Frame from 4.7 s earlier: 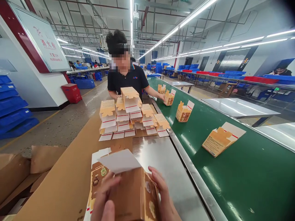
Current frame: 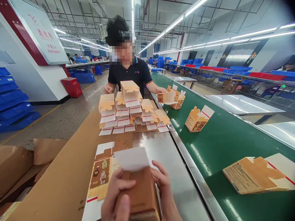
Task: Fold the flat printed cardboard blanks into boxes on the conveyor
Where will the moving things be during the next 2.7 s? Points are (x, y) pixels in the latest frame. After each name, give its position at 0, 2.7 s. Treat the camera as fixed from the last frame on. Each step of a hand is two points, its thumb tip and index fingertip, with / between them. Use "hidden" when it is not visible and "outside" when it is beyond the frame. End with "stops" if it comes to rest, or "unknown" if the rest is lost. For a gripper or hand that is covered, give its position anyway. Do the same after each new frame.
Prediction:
right hand: (147, 201)/(147, 180) (139, 218)/(142, 182)

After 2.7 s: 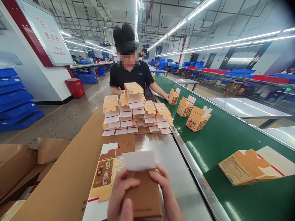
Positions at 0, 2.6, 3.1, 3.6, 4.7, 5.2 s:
brown printed cardboard box: hidden hidden (141, 182) (169, 114) hidden hidden
brown printed cardboard box: hidden (119, 166) (119, 166) (124, 171) (167, 186) (156, 185)

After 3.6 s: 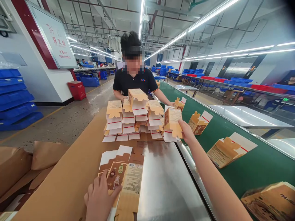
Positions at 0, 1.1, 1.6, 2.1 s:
brown printed cardboard box: (125, 182) (177, 205) (165, 203) (165, 213)
left hand: (116, 180)/(105, 171) outside/(158, 188) unknown

